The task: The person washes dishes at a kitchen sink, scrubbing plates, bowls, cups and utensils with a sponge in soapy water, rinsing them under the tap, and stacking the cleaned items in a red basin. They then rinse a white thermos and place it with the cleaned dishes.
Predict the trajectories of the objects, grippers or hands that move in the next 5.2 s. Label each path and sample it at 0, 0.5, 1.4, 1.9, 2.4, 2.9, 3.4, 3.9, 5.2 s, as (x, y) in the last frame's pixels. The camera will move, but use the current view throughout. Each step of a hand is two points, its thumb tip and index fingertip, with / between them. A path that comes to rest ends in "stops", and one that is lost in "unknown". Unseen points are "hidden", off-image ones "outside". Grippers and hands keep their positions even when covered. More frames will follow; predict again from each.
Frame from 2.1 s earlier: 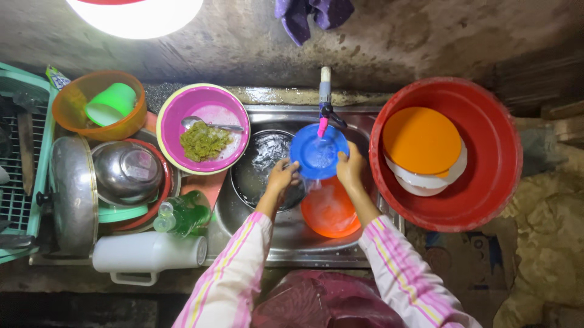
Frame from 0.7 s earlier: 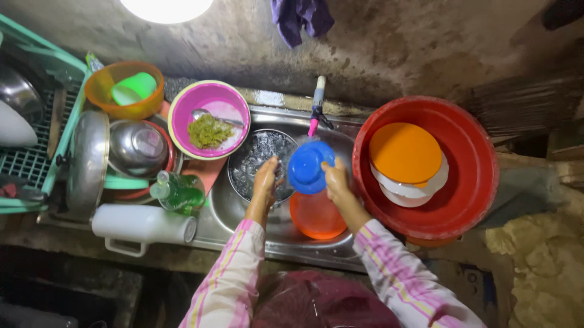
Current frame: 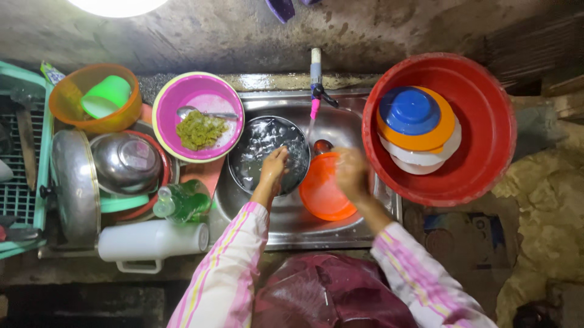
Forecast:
bright orange plastic bowl: (328, 188) (330, 188) (317, 141) (307, 139) (295, 154) (314, 129) (303, 126) (310, 151) (421, 118)
left hand: (286, 148)/(289, 145) (277, 155)/(279, 153) (273, 136)/(287, 141) (262, 134)/(283, 132) (247, 131)/(269, 144) (261, 140)/(263, 140) (262, 144)/(268, 141) (272, 140)/(277, 137) (275, 146)/(275, 141)
right hand: (346, 159)/(347, 146) (349, 174)/(354, 164) (287, 146)/(290, 121) (284, 151)/(281, 128) (284, 172)/(281, 156) (345, 138)/(333, 129) (341, 130)/(328, 122) (346, 155)/(336, 147) (317, 146)/(333, 140)

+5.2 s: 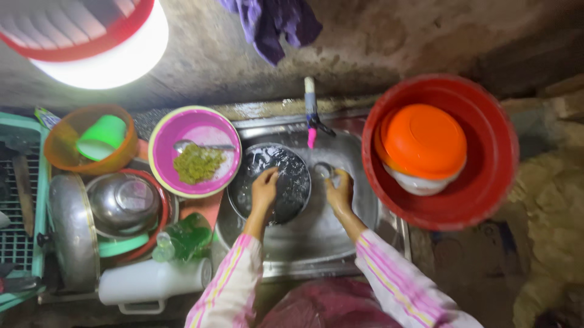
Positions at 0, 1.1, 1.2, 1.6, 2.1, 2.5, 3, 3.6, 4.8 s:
steel ladle: (327, 178) (315, 181) (308, 179) (311, 168) (303, 156) (322, 129) (305, 164) (195, 210) hidden
dark round metal pot: (269, 184) (301, 188) stops
black tap handle: (322, 127) (322, 127) (322, 127) (322, 127) (322, 127) (322, 127) (326, 126) hidden (325, 115)
left hand: (276, 173)/(276, 167) (291, 212)/(275, 215) (296, 218)/(284, 224) (315, 150)/(318, 149) (313, 147)/(318, 146) (312, 166)/(316, 169) (311, 166)/(314, 166) (226, 184)/(228, 146) (173, 150)/(136, 122)
right hand: (319, 172)/(334, 164) (310, 151)/(312, 147) (310, 148)/(311, 148) (316, 159)/(316, 146) (319, 123)/(312, 136) (348, 91)/(335, 94) (331, 139)/(334, 121) (249, 166)/(232, 120) unknown

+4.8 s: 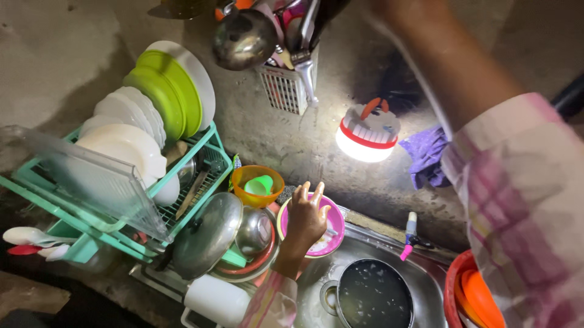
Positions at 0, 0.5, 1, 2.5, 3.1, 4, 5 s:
metal spoon: (317, 224) (317, 224) (317, 224) (317, 224) (315, 230) (312, 238) (324, 275)
green scouring sponge: (305, 234) (305, 234) (305, 234) (305, 234) (292, 235) (318, 222) (312, 225)
left hand: (329, 208)/(321, 183) (312, 196)/(302, 171) (319, 115)/(300, 74) (339, 226)/(336, 220) (312, 226)/(298, 219) (316, 243)/(319, 243) (324, 286)/(325, 280)

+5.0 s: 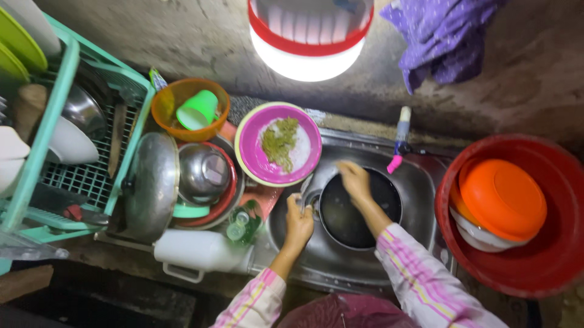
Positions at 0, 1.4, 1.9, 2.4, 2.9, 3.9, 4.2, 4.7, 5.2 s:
metal spoon: (304, 190) (365, 187) (368, 193) (375, 180) (374, 184) (371, 193) (385, 200) (417, 215) (538, 220)
black tap handle: (412, 151) (412, 151) (403, 155) (394, 160) (394, 160) (401, 159) (407, 152) (422, 165) (422, 165)
left hand: (304, 205)/(304, 198) (359, 178)/(360, 172) (375, 176)/(377, 176) (368, 177)/(374, 169) (368, 174)/(372, 176) (377, 179)/(382, 175) (373, 176)/(373, 178) (411, 206)/(413, 204) (400, 215)/(403, 214)
right hand: (339, 163)/(335, 162) (361, 172)/(357, 171) (410, 161)/(410, 153) (374, 167)/(372, 164) (375, 176)/(370, 170) (400, 177)/(406, 166) (415, 157)/(420, 150) (473, 186)/(462, 182) (578, 189)/(572, 190)

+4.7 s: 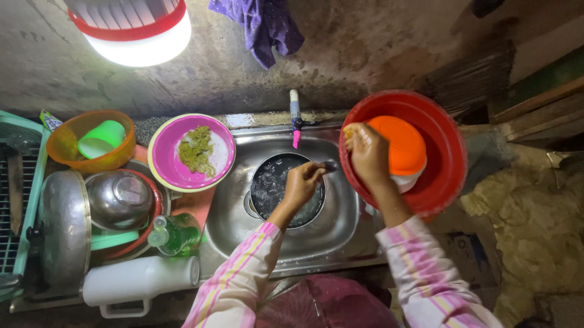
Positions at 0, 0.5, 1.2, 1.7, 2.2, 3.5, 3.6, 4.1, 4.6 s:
metal spoon: (320, 169) (398, 133) hidden hidden hidden hidden hidden hidden hidden
white thermos with handle: (141, 279) (141, 279) (141, 279) (141, 279) (153, 269) (226, 227) (238, 220) (249, 217) (205, 236)
green dish soap bottle: (175, 234) (175, 234) (175, 234) (175, 234) (175, 234) (227, 126) (240, 120) (272, 114) (255, 162)
left hand: (325, 169)/(326, 167) (316, 178)/(318, 177) (232, 202)/(189, 174) (197, 234)/(162, 225) (158, 248)/(121, 295) (247, 251)/(192, 223) (256, 246)/(204, 214) (264, 242)/(215, 207) (231, 264)/(173, 236)
right hand: (354, 131)/(346, 131) (426, 111)/(426, 115) (260, 208)/(263, 157) (205, 245)/(180, 201) (219, 250)/(211, 216) (214, 144)/(247, 97) (223, 140)/(272, 87) (252, 125)/(310, 82) (256, 136)/(247, 141)

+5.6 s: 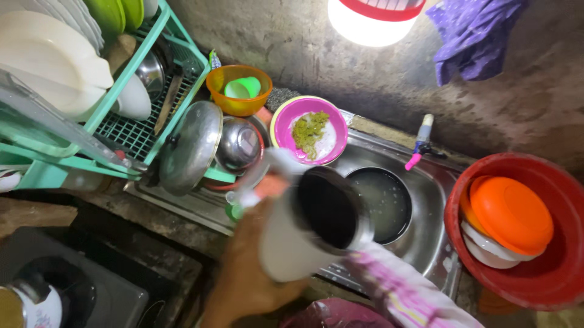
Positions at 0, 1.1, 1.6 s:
white thermos with handle: (310, 225) (272, 126) (244, 108)
left hand: (305, 272)/(272, 196) (234, 124)/(255, 112) (201, 107)/(221, 93)
right hand: (300, 189)/(283, 193) (338, 145)/(327, 145) (304, 130)/(303, 122)

